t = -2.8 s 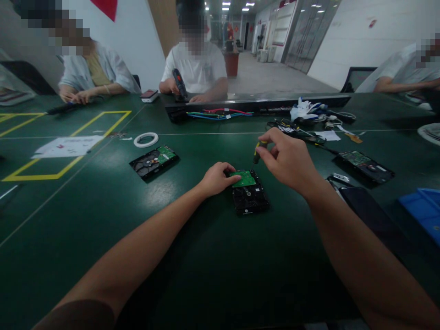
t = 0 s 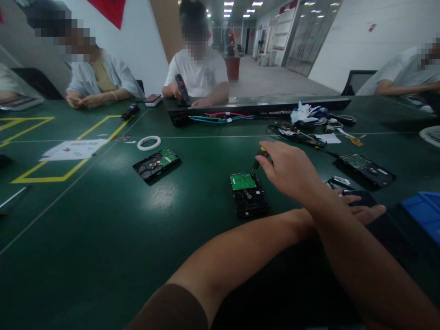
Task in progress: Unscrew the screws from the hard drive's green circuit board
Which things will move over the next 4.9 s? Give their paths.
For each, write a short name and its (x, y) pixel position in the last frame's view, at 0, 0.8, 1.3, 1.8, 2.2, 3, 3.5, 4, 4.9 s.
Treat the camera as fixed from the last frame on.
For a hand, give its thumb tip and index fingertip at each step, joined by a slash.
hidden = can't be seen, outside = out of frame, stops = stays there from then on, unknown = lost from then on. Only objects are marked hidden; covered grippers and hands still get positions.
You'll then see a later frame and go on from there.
left hand: (362, 230)/(380, 213) (240, 186)/(241, 179) (237, 184)/(237, 172) (236, 183)/(238, 175) (234, 181)/(236, 173) (229, 179)/(234, 174) stops

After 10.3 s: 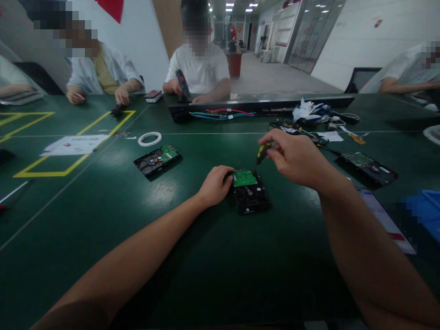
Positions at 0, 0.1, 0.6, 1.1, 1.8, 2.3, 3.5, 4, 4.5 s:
left hand: (231, 177)/(236, 172) (231, 176)/(236, 172) (231, 177)/(236, 172) (231, 177)/(236, 172) (232, 177)/(238, 173) (242, 184)/(243, 175) stops
right hand: (270, 151)/(261, 145) (266, 151)/(262, 146) (273, 150)/(259, 149) (260, 150)/(262, 149) (256, 149)/(253, 145) (259, 145)/(255, 146) (263, 151)/(254, 149) (263, 149)/(259, 145) (268, 152)/(253, 152)

